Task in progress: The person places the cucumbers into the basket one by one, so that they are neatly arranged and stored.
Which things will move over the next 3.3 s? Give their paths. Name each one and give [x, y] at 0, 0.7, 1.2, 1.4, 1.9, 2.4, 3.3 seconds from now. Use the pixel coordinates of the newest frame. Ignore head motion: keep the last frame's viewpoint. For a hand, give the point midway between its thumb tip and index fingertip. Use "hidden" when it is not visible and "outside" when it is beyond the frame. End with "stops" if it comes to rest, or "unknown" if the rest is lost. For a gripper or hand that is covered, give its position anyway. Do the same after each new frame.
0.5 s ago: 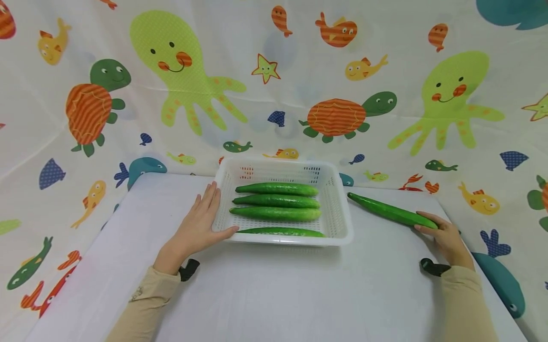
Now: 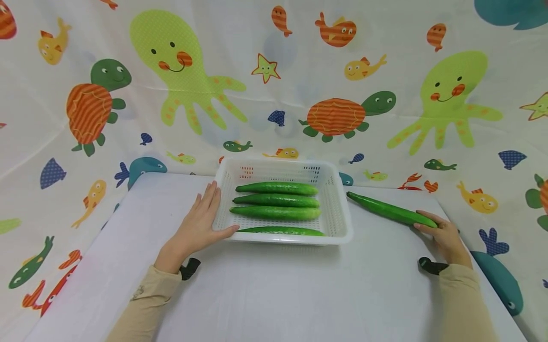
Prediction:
long green cucumber: [395, 201] [401, 186] [378, 165] [360, 163] [311, 181] [284, 209] [277, 220]

